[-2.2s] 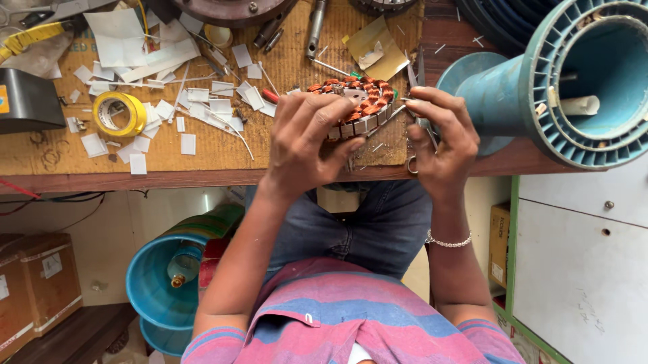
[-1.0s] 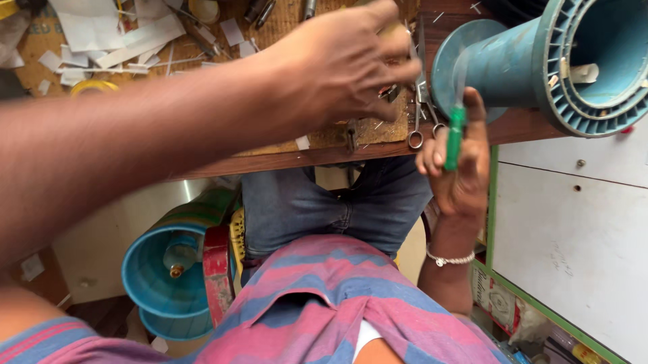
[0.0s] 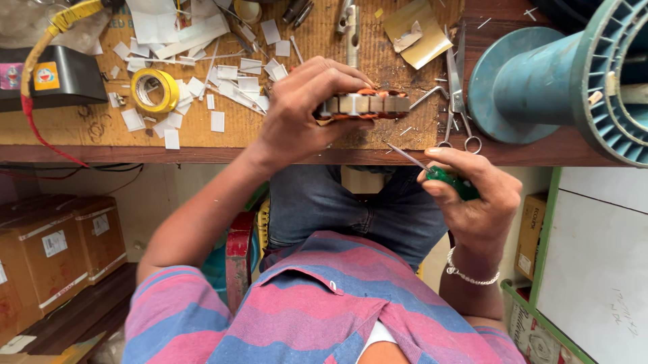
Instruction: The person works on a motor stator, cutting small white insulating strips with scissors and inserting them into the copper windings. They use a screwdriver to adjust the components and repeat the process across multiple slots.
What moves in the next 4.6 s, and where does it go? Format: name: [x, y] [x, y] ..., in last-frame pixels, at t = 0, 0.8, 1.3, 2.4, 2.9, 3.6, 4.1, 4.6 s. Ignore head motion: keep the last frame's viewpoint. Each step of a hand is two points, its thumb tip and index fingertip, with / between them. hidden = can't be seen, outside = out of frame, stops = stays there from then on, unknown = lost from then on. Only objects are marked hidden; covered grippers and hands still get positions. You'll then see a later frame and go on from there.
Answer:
copper-wound motor stator: [361, 105] [371, 110] [370, 112] [364, 120] [367, 113] [365, 97] [368, 99] [358, 93]
green-handled screwdriver: [441, 177] [422, 144] [418, 144] [397, 135] [442, 124] [422, 91] [405, 121] [405, 121]
left hand: [371, 121]/[363, 88] [375, 131]/[371, 92] [375, 134]/[372, 77] [366, 137]/[378, 101] [365, 133]/[384, 94] [369, 118]/[381, 76] [370, 120]/[375, 75] [362, 110]/[360, 61]
right hand: [423, 178]/[435, 151] [420, 156]/[429, 135] [415, 157]/[425, 135] [405, 144]/[399, 122] [439, 131]/[438, 103] [432, 88]/[439, 70] [392, 107]/[405, 84] [374, 111]/[382, 83]

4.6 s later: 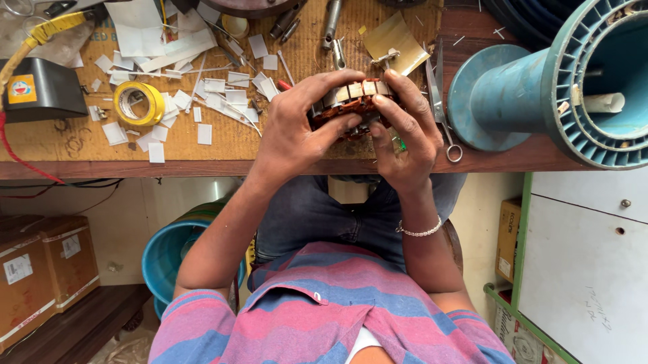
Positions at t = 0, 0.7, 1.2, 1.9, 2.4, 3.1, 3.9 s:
copper-wound motor stator: [351, 104] [364, 92] [352, 94] [343, 97] [328, 103] stops
thin curved white wire: [252, 125] [252, 125] [252, 125] [252, 125] [252, 125] [252, 125] [216, 121]
left hand: [357, 119]/[356, 73] [366, 97]/[373, 49] [358, 99]/[355, 49] [334, 104]/[336, 92] [246, 139]/[235, 120] [165, 163]/[155, 154] [230, 134]/[206, 114]
right hand: [369, 121]/[377, 94] [389, 110]/[381, 75] [379, 107]/[372, 77] [368, 103]/[365, 75] [393, 126]/[390, 96] [435, 152]/[441, 144] [445, 151]/[445, 143]

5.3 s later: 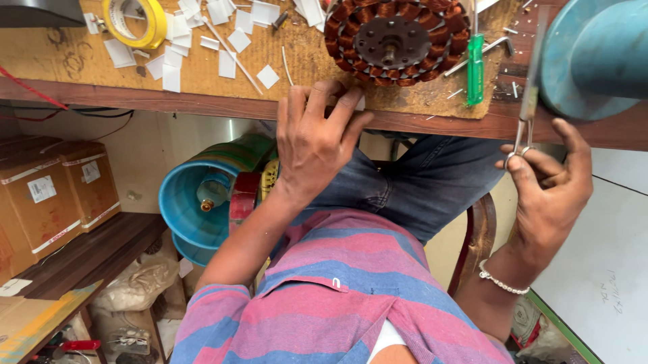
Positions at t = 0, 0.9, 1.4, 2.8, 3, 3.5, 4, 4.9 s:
steel scissors: [528, 106] [561, 149] [415, 146] [410, 142] [410, 143] [483, 134] [405, 145] [421, 146]
small white insulating strip: [359, 102] [274, 110] [366, 125] [388, 133] [381, 128] [360, 134] [403, 139] [407, 144]
left hand: [365, 116]/[352, 90] [279, 123]/[282, 106] [357, 113]/[359, 99] [394, 102]/[393, 103] [387, 97]/[388, 97] [369, 116]/[363, 91] [392, 111]/[398, 98] [408, 118]/[409, 109]
right hand: [512, 161]/[554, 130] [508, 187]/[520, 165] [398, 207]/[396, 170] [394, 221]/[384, 177] [394, 222]/[386, 186] [406, 208]/[416, 148] [381, 236]/[367, 176] [389, 241]/[376, 179]

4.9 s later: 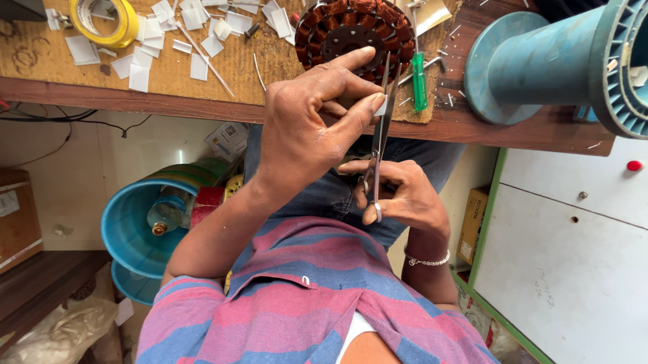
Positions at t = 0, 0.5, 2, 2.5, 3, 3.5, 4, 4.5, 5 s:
steel scissors: [381, 136] [426, 128] [460, 69] stops
small white insulating strip: [381, 105] [356, 79] [368, 130] [364, 119] [381, 120] [403, 128] [395, 114] [381, 68] [373, 88]
left hand: [373, 99]/[373, 92] [343, 79]/[352, 64] [361, 127]/[365, 124] [360, 118]/[359, 112] [382, 122]/[382, 109] [397, 136]/[401, 125] [383, 120]/[380, 116] [381, 69]/[375, 63] [379, 87]/[374, 72]
right hand: [359, 224]/[342, 170] [388, 195]/[392, 169] [371, 128]/[380, 120] [367, 119]/[370, 110] [386, 120]/[393, 109] [403, 127]/[416, 121] [396, 119]/[411, 104] [384, 70]/[393, 59] [368, 103]/[382, 86]

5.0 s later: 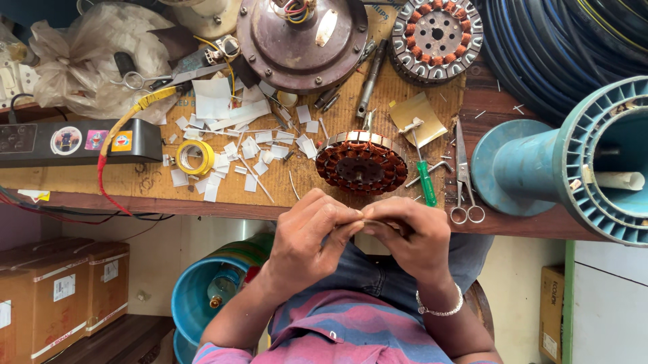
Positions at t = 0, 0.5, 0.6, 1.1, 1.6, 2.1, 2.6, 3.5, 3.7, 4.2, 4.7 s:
copper-wound motor stator: [360, 163] [360, 163] [360, 163] [360, 163] [387, 202] [379, 206] [385, 190] [393, 202] [393, 201] [388, 202] [385, 203]
small white insulating strip: [362, 219] [373, 258] [374, 255] [425, 251] [412, 223] [398, 220] [389, 221] [397, 227] [389, 233] [400, 216] [394, 219]
left hand: [362, 223]/[355, 216] [371, 262]/[370, 251] [369, 260]/[368, 253] [353, 188]/[338, 145] [380, 223]/[388, 194] [374, 228]/[383, 192] [376, 213]/[380, 181] [382, 216]/[391, 186] [386, 216]/[390, 192] [385, 220]/[389, 195] [387, 223]/[392, 197]
right hand: [365, 225]/[374, 213] [382, 251]/[382, 247] [381, 250]/[382, 246] [432, 257]/[431, 242] [408, 217]/[423, 219] [396, 216]/[408, 217] [386, 214]/[395, 221] [405, 225]/[416, 224] [397, 230]/[406, 230] [402, 209]/[408, 216] [394, 217]/[404, 218]

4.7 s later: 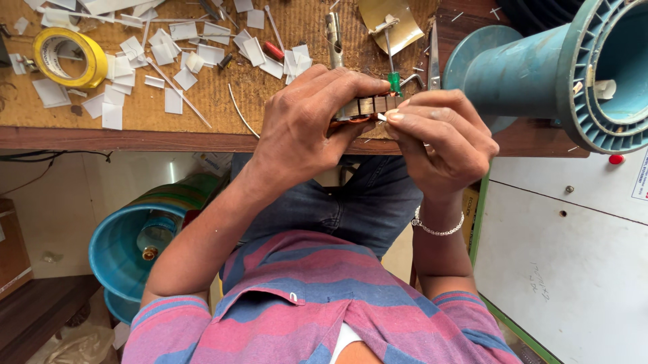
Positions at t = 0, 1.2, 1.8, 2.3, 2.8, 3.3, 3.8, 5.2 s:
copper-wound motor stator: [356, 108] [370, 110] [369, 111] [369, 102] [374, 99] [362, 100] [353, 95] [349, 130]
small white insulating strip: [383, 116] [385, 122] [384, 122] [384, 110] [386, 109] [375, 111] [362, 106] [360, 142]
left hand: [371, 124]/[383, 85] [373, 132]/[383, 86] [373, 133]/[382, 85] [377, 121]/[375, 78] [378, 118]/[376, 78] [367, 120]/[370, 76] [358, 120]/[367, 72] [366, 152]/[350, 102]
right hand: [381, 115]/[397, 113] [390, 134]/[389, 124] [397, 136]/[392, 127] [404, 122]/[390, 109] [401, 120]/[390, 105] [389, 117]/[378, 108] [374, 109]/[369, 98] [355, 148]/[367, 105]

